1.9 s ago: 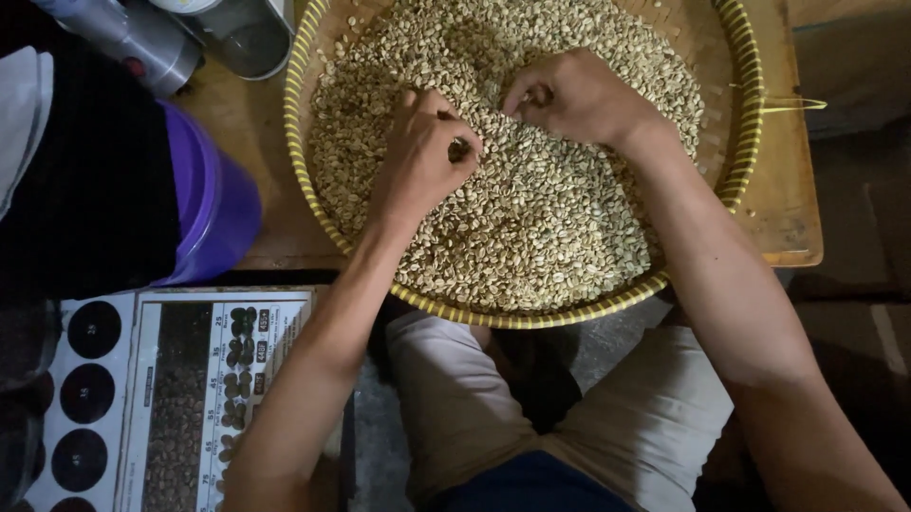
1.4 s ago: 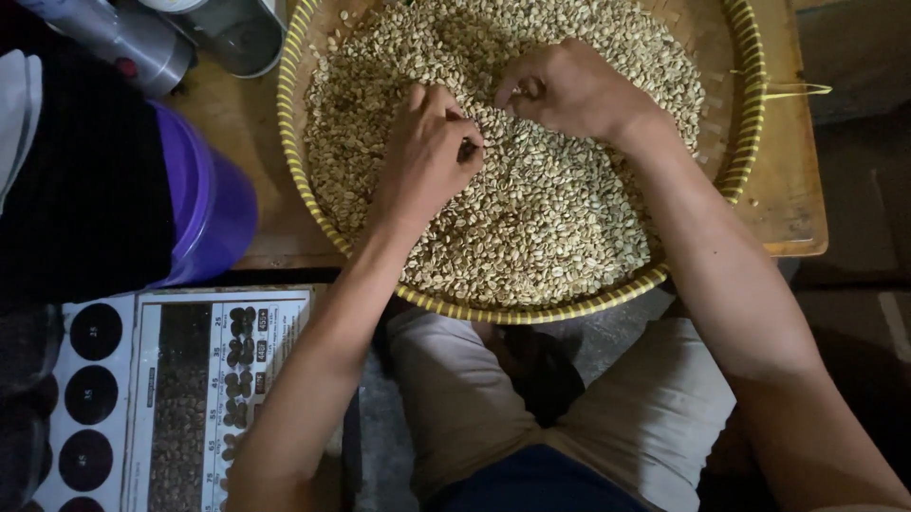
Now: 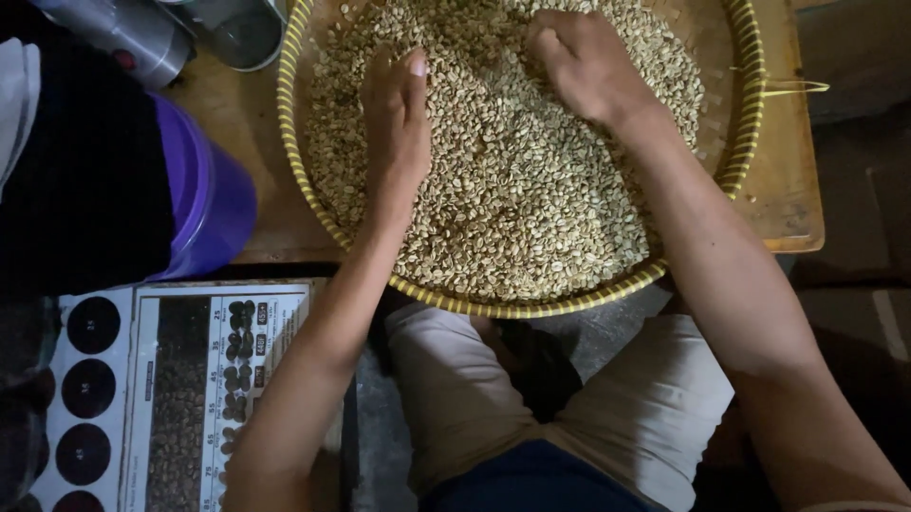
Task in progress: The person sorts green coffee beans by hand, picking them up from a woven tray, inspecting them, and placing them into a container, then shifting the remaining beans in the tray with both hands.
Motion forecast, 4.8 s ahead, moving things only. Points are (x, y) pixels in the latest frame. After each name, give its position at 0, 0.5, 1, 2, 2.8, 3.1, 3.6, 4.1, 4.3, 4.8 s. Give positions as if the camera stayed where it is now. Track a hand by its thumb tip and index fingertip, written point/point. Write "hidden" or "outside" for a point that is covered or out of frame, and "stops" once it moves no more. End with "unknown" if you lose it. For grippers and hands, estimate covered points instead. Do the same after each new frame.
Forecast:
pile of green coffee beans: (507, 137) (498, 137) (497, 137) (445, 145) (445, 136) stops
left hand: (416, 73)/(426, 54) (572, 170)/(548, 96) (488, 70)/(467, 13) (420, 45)/(429, 26) (394, 124)/(393, 121) (403, 126)/(401, 119) (406, 85)/(382, 82) (399, 74)/(389, 60) (364, 97)/(386, 54) (390, 87)/(403, 57)
right hand: (540, 34)/(537, 71) (542, 33)/(527, 55) (544, 35)/(532, 62) (488, 47)/(513, 88) (450, 7)/(457, 47) outside/(412, 17) (416, 40)/(411, 75) (439, 34)/(431, 41) outside/(491, 5) outside

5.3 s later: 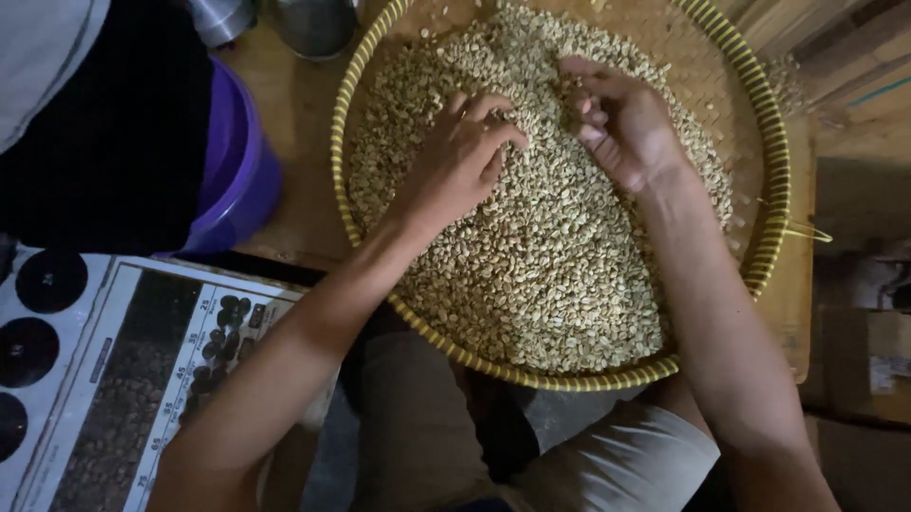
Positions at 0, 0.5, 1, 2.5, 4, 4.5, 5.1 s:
left hand: (485, 144)/(517, 140) (487, 137)/(516, 119) (478, 130)/(505, 123) (489, 147)/(503, 136) (515, 164)/(509, 158) (514, 168)/(516, 160) (510, 185)/(519, 178)
right hand: (597, 76)/(565, 59) (579, 75)/(558, 75) (566, 86)/(552, 91) (555, 147)/(550, 139) (571, 104)/(575, 148) (556, 102)/(571, 150) (562, 93)/(574, 141)

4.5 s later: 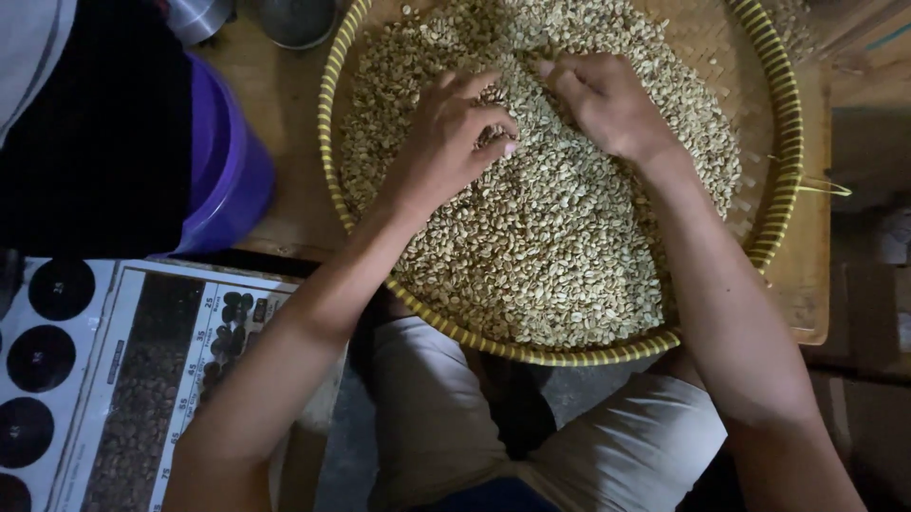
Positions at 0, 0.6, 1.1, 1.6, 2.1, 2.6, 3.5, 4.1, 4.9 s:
left hand: (508, 142)/(509, 133) (505, 160)/(514, 152) (503, 162)/(506, 160) (512, 120)/(515, 108) (509, 115)/(505, 95) (531, 185)/(529, 154) (511, 177)/(517, 156) (504, 141)/(516, 129) (514, 134)/(506, 121)
right hand: (547, 67)/(567, 118) (554, 57)/(569, 108) (547, 64)/(573, 110) (551, 92)/(521, 100) (531, 117)/(520, 125) (576, 60)/(579, 92) (538, 96)/(548, 115) (542, 68)/(542, 94) (570, 75)/(547, 81)

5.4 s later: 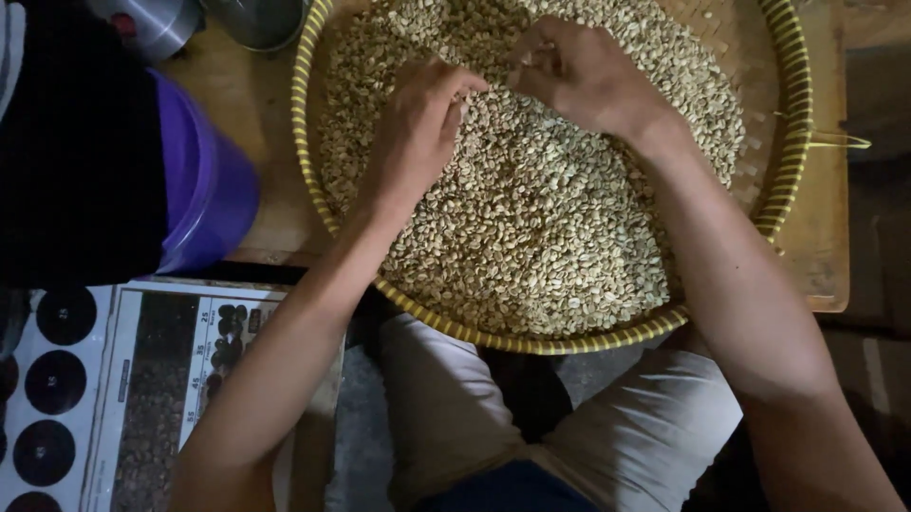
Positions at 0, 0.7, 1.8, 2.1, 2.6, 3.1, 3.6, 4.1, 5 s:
left hand: (454, 102)/(478, 85) (468, 128)/(474, 119) (468, 131)/(471, 119) (468, 128)/(473, 115) (473, 146)/(478, 145) (492, 165)/(495, 143) (482, 151)/(492, 143) (488, 162)/(507, 140) (490, 153)/(496, 146)
right hand: (516, 80)/(516, 69) (511, 143)/(501, 127) (509, 131)/(507, 130) (511, 130)/(505, 133) (520, 87)/(510, 95) (533, 74)/(542, 103) (526, 72)/(521, 97) (534, 69)/(506, 80) (568, 19)/(553, 33)

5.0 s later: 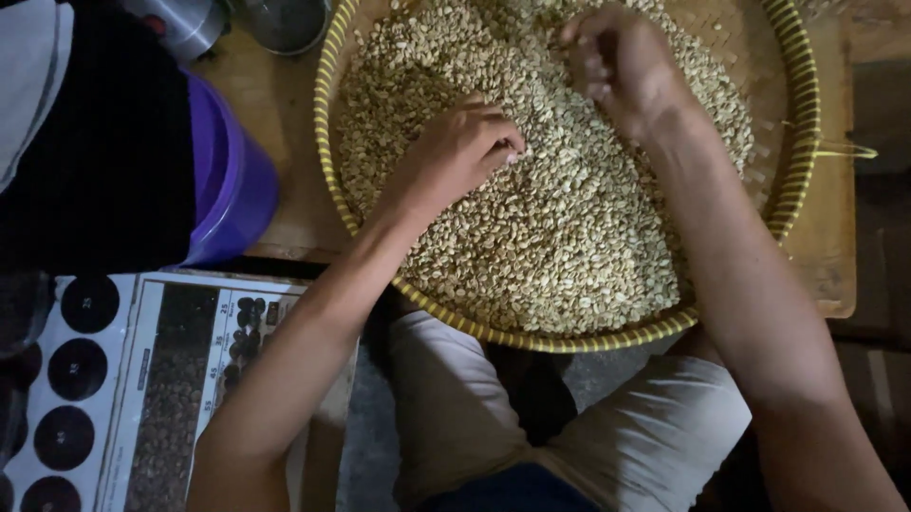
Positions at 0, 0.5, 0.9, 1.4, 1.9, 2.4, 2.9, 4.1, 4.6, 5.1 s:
left hand: (507, 154)/(513, 148) (492, 119)/(505, 113) (499, 132)/(507, 134) (468, 112)/(468, 108) (460, 114)/(465, 106) (481, 96)/(488, 91) (474, 98)/(472, 96) (653, 131)/(686, 87) (549, 72)/(540, 37) (504, 104)/(524, 54)
right hand: (589, 24)/(574, 37) (580, 3)/(597, 52) (566, 27)/(530, 32) (539, 89)/(504, 96) (539, 137)/(497, 140) (549, 51)/(525, 63) (528, 84)/(521, 85) outside outside (591, 44)/(574, 57)

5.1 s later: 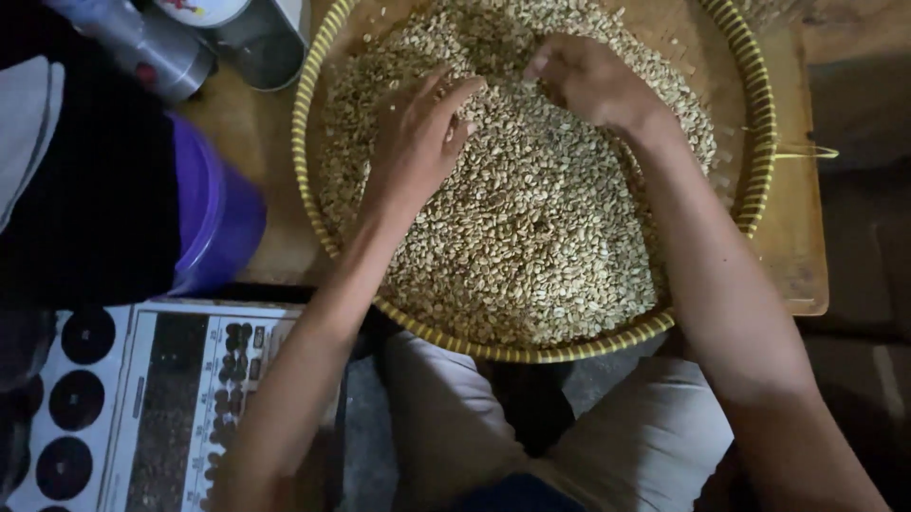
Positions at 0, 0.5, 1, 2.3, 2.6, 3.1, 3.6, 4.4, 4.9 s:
left hand: (466, 126)/(479, 80) (504, 151)/(503, 141) (488, 157)/(495, 148) (502, 181)/(502, 170) (504, 172)/(496, 164) (494, 165)/(499, 136) (474, 131)/(471, 119) (474, 125)/(477, 114) (482, 147)/(484, 133)
right hand: (539, 66)/(526, 78) (551, 129)/(534, 132) (546, 158)/(524, 151) (533, 79)/(563, 112) (539, 100)/(554, 116) (531, 78)/(503, 101) (522, 102)/(503, 118) (512, 134)/(504, 132) (519, 98)/(510, 97)

